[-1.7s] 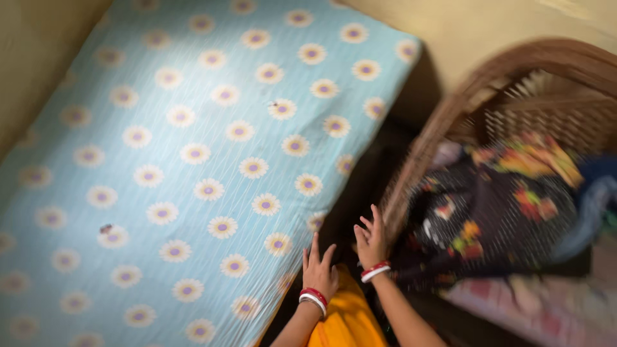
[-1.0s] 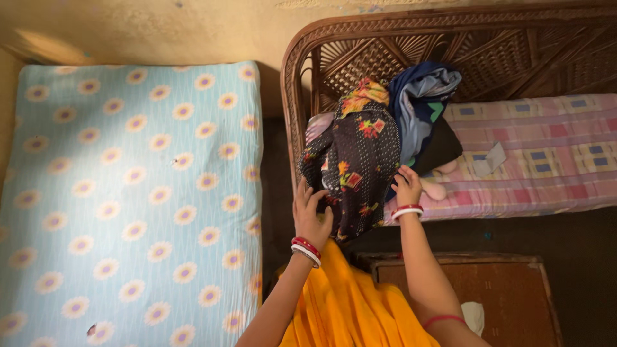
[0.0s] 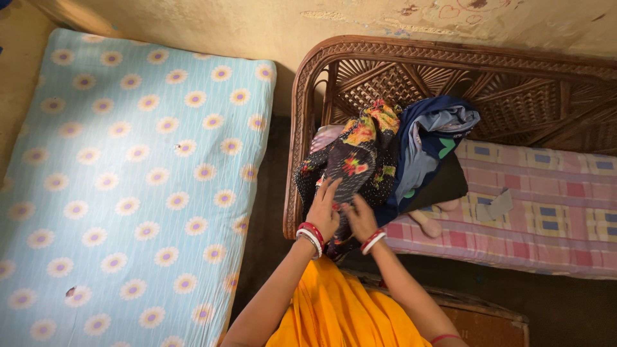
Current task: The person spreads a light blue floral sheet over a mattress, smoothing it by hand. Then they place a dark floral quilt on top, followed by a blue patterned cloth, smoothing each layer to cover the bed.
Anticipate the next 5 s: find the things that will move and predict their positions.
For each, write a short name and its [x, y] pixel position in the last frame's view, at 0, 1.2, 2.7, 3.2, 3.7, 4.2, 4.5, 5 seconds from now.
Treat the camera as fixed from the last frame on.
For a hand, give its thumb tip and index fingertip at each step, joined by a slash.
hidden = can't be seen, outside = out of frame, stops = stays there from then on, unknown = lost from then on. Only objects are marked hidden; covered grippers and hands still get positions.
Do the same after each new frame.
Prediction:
dark floral quilt: [352, 169] outside outside outside outside outside [6, 296] [85, 277]
left hand: [337, 211]/[341, 182] outside outside outside outside outside outside [50, 322]/[34, 333]
right hand: [346, 206]/[349, 198] outside outside outside [109, 213]/[96, 212] [29, 120]/[16, 106] outside [115, 170]/[102, 164]

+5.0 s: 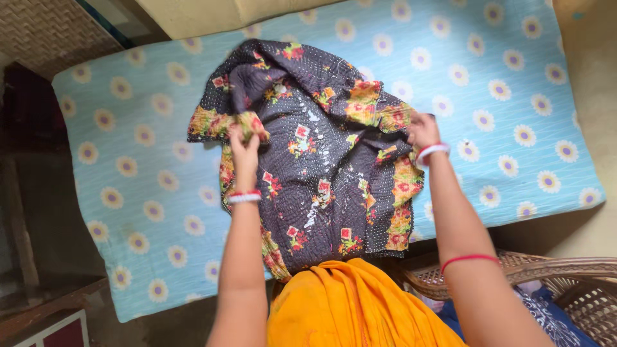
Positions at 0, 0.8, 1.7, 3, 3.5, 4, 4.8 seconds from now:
dark floral quilt: [313, 159] [321, 160] [302, 185] [411, 58] [367, 159] [374, 177] [364, 183]
left hand: [256, 138]/[240, 127] [286, 249]/[255, 253] [312, 236]/[315, 231] unknown
right hand: [409, 126]/[410, 110] [375, 219]/[369, 211] [352, 281]/[341, 269] [587, 144]/[590, 138] [569, 207]/[561, 202] [494, 260]/[489, 254] [359, 248]/[350, 247]

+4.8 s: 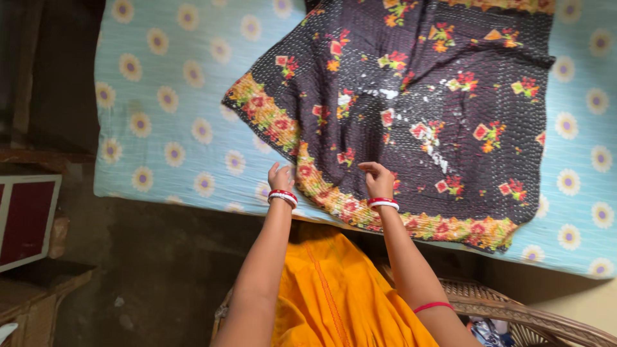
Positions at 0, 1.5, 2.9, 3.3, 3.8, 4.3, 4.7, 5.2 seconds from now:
dark floral quilt: [410, 116] [339, 49] [293, 46] [320, 42] [325, 10] outside outside [334, 31]
left hand: [288, 165]/[277, 161] [237, 106]/[241, 101] [185, 125]/[185, 131] [233, 41]/[230, 31] [256, 20]/[248, 4] [255, 23]/[248, 6] [252, 21]/[246, 3] [242, 38]/[233, 18]
right hand: [370, 172]/[362, 166] [281, 91]/[280, 90] outside outside outside outside outside [276, 76]/[279, 59]

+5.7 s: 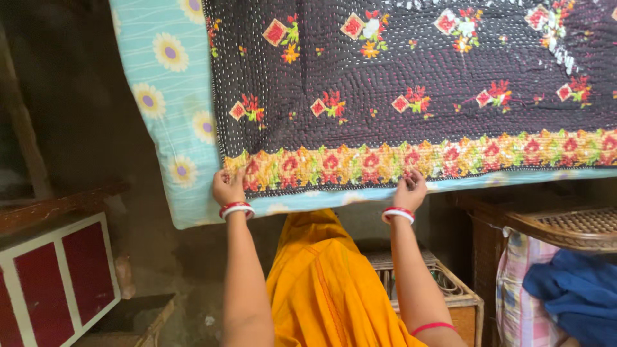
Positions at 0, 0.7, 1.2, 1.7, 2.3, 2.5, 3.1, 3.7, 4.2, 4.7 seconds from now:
dark floral quilt: [424, 72] [413, 112] [428, 134] [414, 134] [482, 85] [506, 68] [553, 92] [603, 65] [549, 49] [537, 32]
left hand: [242, 169]/[227, 170] [237, 221]/[237, 221] [251, 235]/[233, 228] [380, 205]/[388, 199] [472, 226]/[478, 222] [519, 225]/[537, 208] [536, 214]/[543, 209] [606, 174]/outside [597, 73]/[604, 34] [602, 50]/[605, 12]
right hand: [402, 179]/[412, 170] [460, 198]/[452, 196] [453, 221]/[447, 223] [505, 232]/[498, 226] [540, 230]/[529, 223] [601, 212]/[584, 203] outside outside outside outside

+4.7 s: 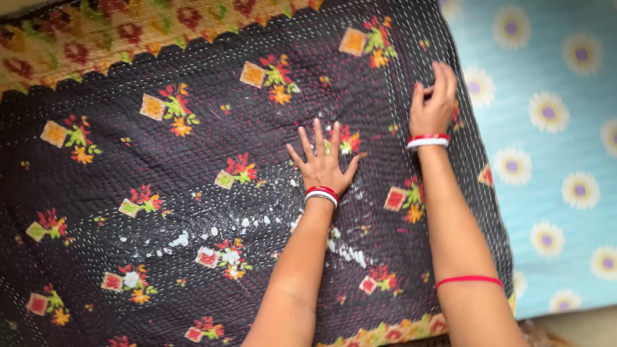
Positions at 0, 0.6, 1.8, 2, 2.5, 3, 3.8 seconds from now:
dark floral quilt: [241, 188] [237, 148] [256, 174] [261, 172] [309, 208] stops
left hand: [357, 156]/[335, 121] [345, 160]/[333, 128] [350, 203]/[349, 168] [358, 261]/[363, 230] [411, 343]/[420, 321] outside outside
right hand: [420, 84]/[437, 61] outside [421, 228]/[463, 221] [431, 255]/[472, 257] outside outside outside

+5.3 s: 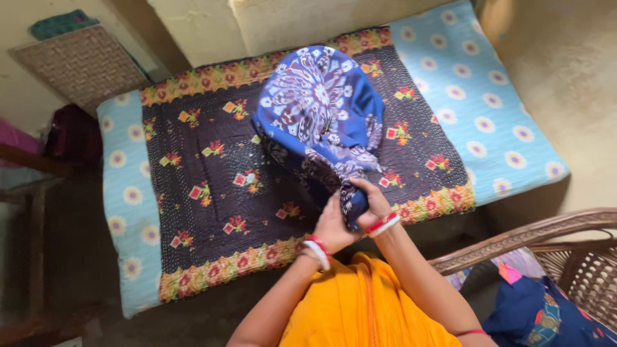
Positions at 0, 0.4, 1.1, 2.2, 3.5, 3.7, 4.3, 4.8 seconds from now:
blue patterned cloth: [320, 120] [322, 153] [317, 174] [319, 184] [318, 185] [319, 181] [314, 184] [404, 129]
left hand: [353, 219]/[339, 190] [281, 203]/[282, 200] [254, 217]/[282, 215] [235, 239]/[241, 236] [337, 184]/[344, 187] [348, 181]/[352, 181] [302, 233]/[307, 224] [298, 197]/[306, 183]
right hand: [353, 176]/[348, 176] [413, 162]/[401, 156] [416, 187]/[415, 180] [470, 204]/[467, 193] [413, 235]/[409, 234] [402, 232]/[397, 231] [359, 171]/[351, 180] unknown

